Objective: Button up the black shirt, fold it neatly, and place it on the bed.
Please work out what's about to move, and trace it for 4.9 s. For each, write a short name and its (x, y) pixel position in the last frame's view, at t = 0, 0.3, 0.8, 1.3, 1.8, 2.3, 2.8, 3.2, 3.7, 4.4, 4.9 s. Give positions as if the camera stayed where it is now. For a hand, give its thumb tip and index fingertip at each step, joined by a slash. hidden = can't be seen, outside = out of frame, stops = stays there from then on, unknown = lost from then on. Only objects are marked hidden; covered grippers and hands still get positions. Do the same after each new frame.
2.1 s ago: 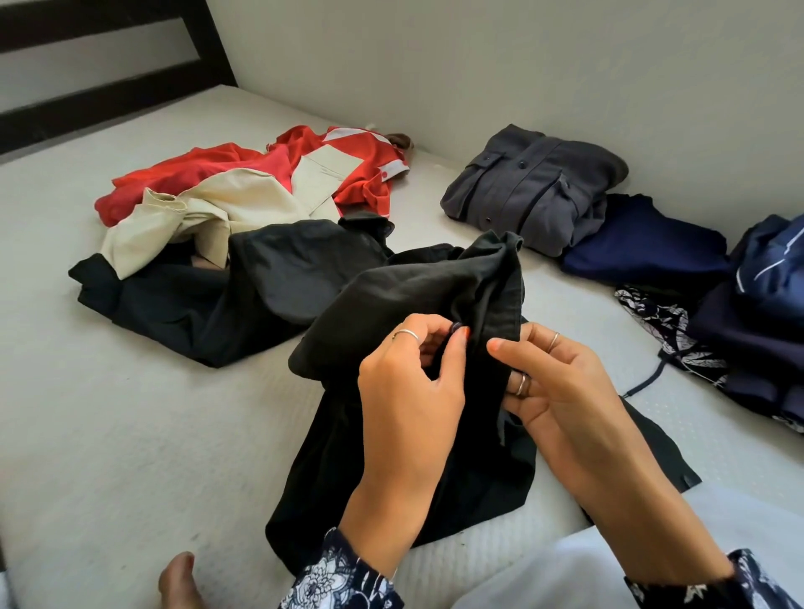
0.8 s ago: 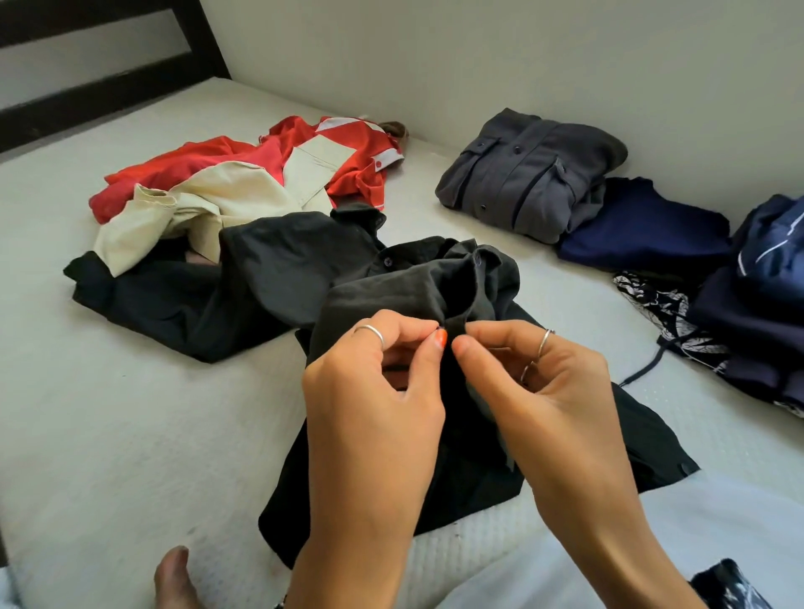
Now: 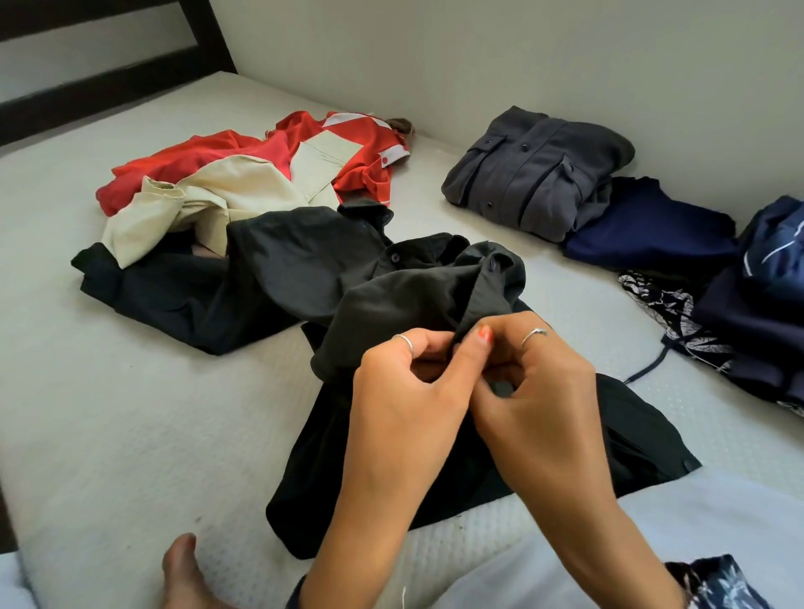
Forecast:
black button-up shirt: (383, 308) (382, 309) (377, 303) (429, 371) (421, 368) (413, 319) (390, 376) (387, 380) (398, 356) (402, 388) (389, 235)
left hand: (489, 326)/(494, 339) (469, 326)/(480, 345) (448, 315)/(466, 337) (480, 248)/(471, 271) (479, 266)/(469, 288) (415, 344)/(423, 367) (362, 375)/(356, 400) (266, 216)/(275, 214) (236, 194)/(237, 212) (291, 281)/(288, 266) outside
right hand: (457, 345)/(457, 347) (452, 342)/(457, 340) (459, 333)/(459, 335) (498, 304)/(500, 326) (456, 384)/(478, 397) (515, 309)/(507, 348) (481, 258)/(507, 253) (447, 286)/(447, 247) (563, 191)/(562, 201) (501, 297)/(504, 252) (543, 49)/(550, 52)

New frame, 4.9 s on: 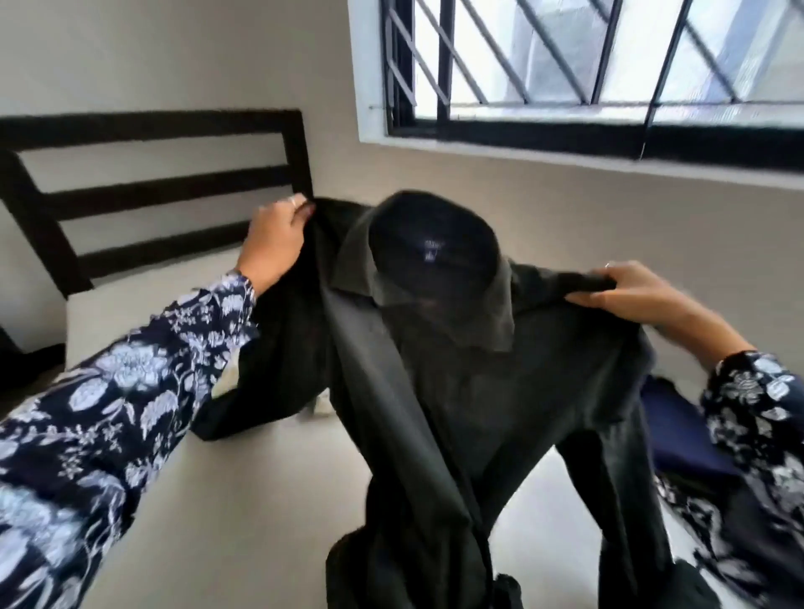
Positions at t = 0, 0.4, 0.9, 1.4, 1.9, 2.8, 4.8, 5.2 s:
black button-up shirt: (446, 414) (495, 133) (470, 118) (532, 247) (530, 308) (494, 255) (441, 356) (440, 428)
left hand: (308, 203)/(308, 209) outside outside outside (393, 48)/(389, 62) outside (163, 54)/(157, 51) (312, 274)/(300, 274)
right hand: (569, 300)/(574, 298) outside unknown

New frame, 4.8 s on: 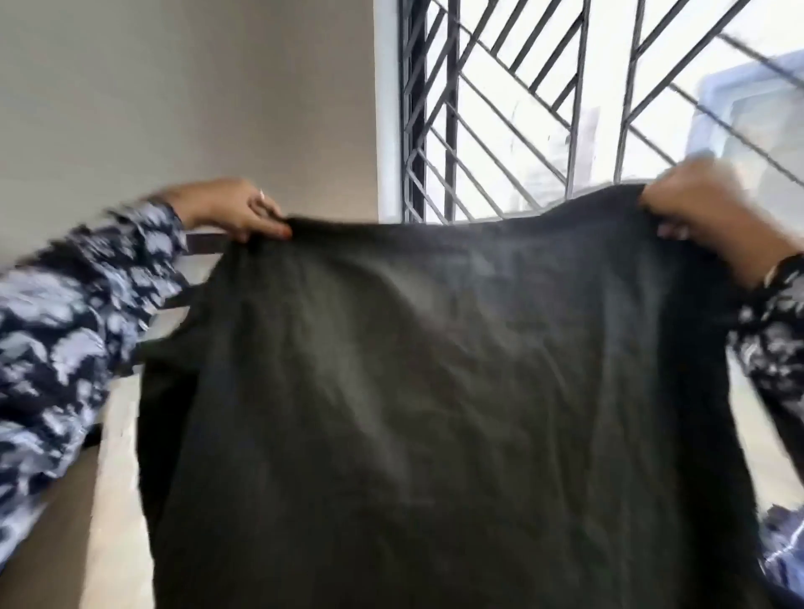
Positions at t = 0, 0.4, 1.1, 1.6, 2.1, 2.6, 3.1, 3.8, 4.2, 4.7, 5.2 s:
black button-up shirt: (446, 421) (449, 518) (456, 563) (437, 564) (440, 562) (421, 529) (420, 545) (401, 537) (403, 503) stops
left hand: (290, 234)/(284, 231) (343, 369)/(333, 369) (261, 521)/(220, 549) (178, 504)/(170, 514) (218, 534)/(186, 548) (111, 467)/(123, 439) (86, 555)/(85, 602) (93, 562)/(109, 566) (101, 557)/(116, 575) (91, 485)/(89, 492) (102, 509)/(79, 531)
right hand: (677, 187)/(671, 200) (568, 384)/(564, 385) (512, 433)/(521, 422) (416, 443)/(413, 441) (397, 477)/(395, 476) (402, 477)/(401, 478) (379, 494)/(380, 497) (342, 477)/(342, 472) (272, 483)/(250, 455) (262, 479)/(245, 444) (293, 492)/(300, 461)

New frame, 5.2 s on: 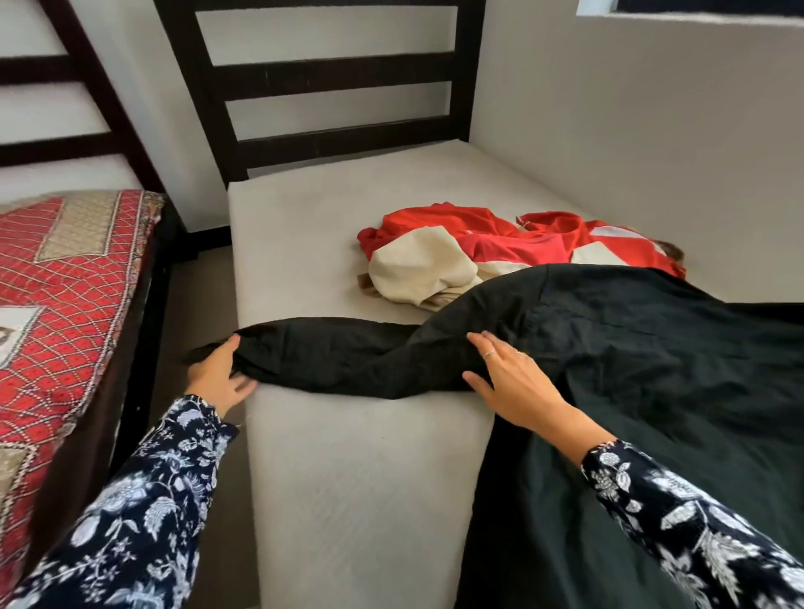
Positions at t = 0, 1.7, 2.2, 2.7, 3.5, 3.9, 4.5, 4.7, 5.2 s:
black button-up shirt: (622, 414) outside outside outside outside outside outside outside outside
left hand: (244, 338)/(226, 352) (547, 576)/(509, 537) unknown

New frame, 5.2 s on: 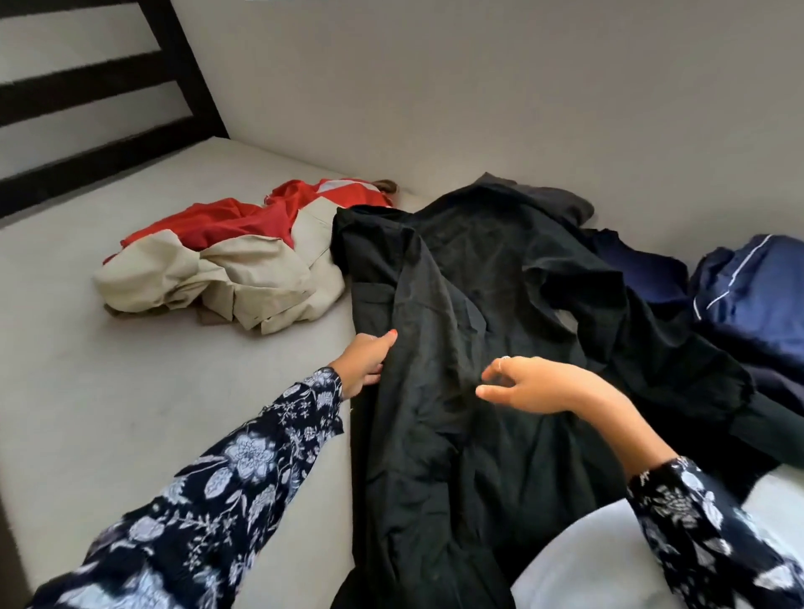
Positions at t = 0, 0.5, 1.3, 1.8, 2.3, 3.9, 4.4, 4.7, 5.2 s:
black button-up shirt: (459, 389) (464, 378) (477, 358) (490, 380) (485, 335) (407, 355) (392, 327) (388, 329) (387, 339)
left hand: (397, 332)/(402, 347) (429, 257)/(421, 274) (422, 273)/(397, 256) (516, 290)/(496, 273) (716, 298)/(653, 326) (144, 196)/(123, 139) (117, 294)/(122, 307) (170, 316)/(127, 332) (137, 343)/(133, 349)
right hand: (475, 390)/(482, 379) (467, 345)/(467, 310) (508, 335)/(512, 333) (722, 398)/(745, 380) (632, 334)/(615, 330) (391, 329)/(411, 336) (353, 314)/(370, 282) (349, 315)/(366, 286) (343, 314)/(363, 288)

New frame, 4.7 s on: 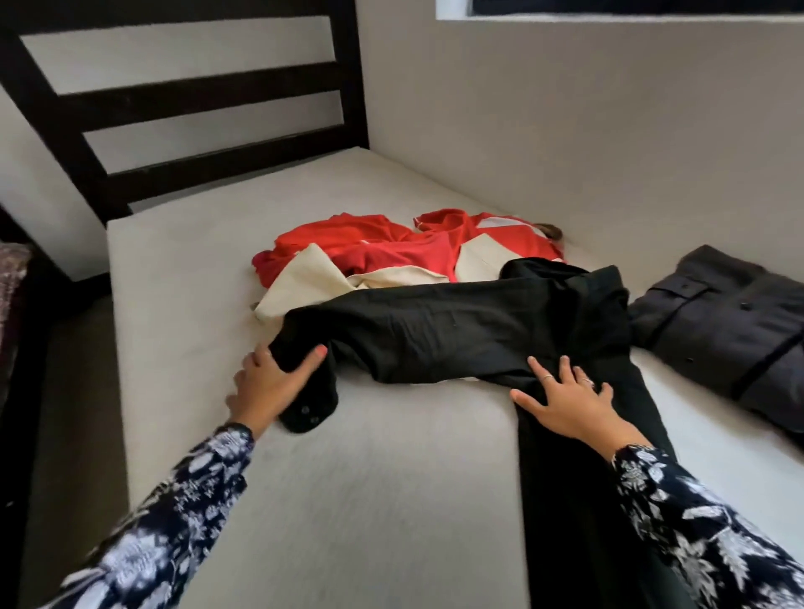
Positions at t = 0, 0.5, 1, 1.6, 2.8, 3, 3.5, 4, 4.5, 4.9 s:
black button-up shirt: (572, 427) (563, 436) (630, 495) (683, 532) outside outside outside outside outside outside
left hand: (324, 346)/(270, 346) (277, 361)/(271, 366) (446, 198)/(454, 198) outside outside outside outside outside outside outside
right hand: (513, 390)/(532, 355) (508, 387)/(527, 356) (588, 338)/(564, 366) (761, 593)/outside outside outside outside outside outside outside

